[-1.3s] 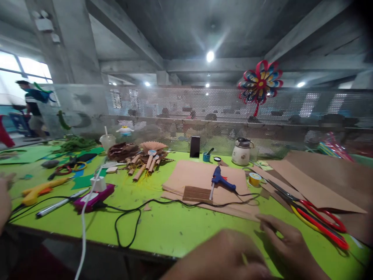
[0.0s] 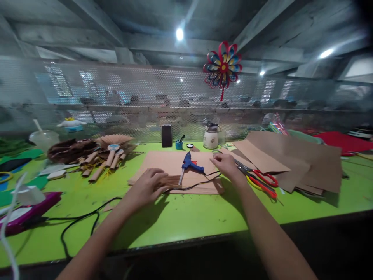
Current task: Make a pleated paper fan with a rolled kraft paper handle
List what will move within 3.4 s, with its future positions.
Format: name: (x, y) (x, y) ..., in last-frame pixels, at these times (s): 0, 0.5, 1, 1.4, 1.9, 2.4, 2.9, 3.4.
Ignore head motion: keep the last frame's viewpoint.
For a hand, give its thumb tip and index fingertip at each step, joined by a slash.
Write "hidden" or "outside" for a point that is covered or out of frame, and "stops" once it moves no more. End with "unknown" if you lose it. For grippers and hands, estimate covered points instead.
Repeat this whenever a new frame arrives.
left hand: (166, 185)/(167, 175) (174, 173)/(174, 176) (178, 176)/(178, 181) (179, 178)/(180, 183) (179, 179)/(180, 185) (177, 182)/(178, 183) (190, 198)/(188, 201) (194, 197)/(192, 199)
right hand: (211, 159)/(212, 164) (214, 151)/(216, 154) (208, 154)/(211, 153) (207, 159)/(210, 159) (208, 160)/(211, 161) (207, 168)/(211, 172) (211, 166)/(213, 169) (211, 161)/(211, 163)

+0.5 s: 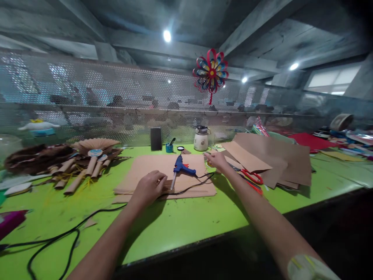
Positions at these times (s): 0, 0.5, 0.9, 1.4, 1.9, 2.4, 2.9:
left hand: (166, 179)/(166, 182) (170, 182)/(170, 187) (171, 183)/(172, 189) (171, 185)/(172, 191) (169, 188)/(170, 189) (183, 203)/(181, 207) (187, 203)/(185, 205)
right hand: (205, 154)/(207, 157) (199, 157)/(202, 156) (198, 163)/(201, 162) (199, 164)/(202, 164) (198, 171)/(202, 175) (202, 169)/(204, 173) (202, 164)/(202, 166)

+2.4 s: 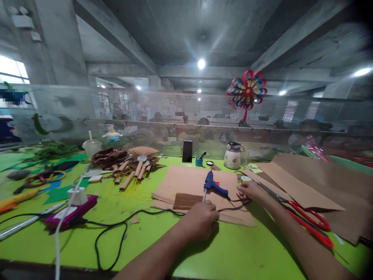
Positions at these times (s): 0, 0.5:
right hand: (236, 188)/(238, 192) (236, 182)/(236, 184)

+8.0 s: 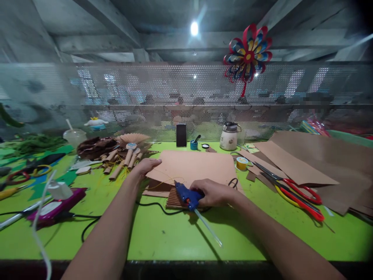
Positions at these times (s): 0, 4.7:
large kraft paper sheet: (194, 169) (189, 149)
left hand: (161, 159)/(161, 160) (164, 138)/(166, 138)
right hand: (199, 205)/(193, 198) (205, 149)/(203, 139)

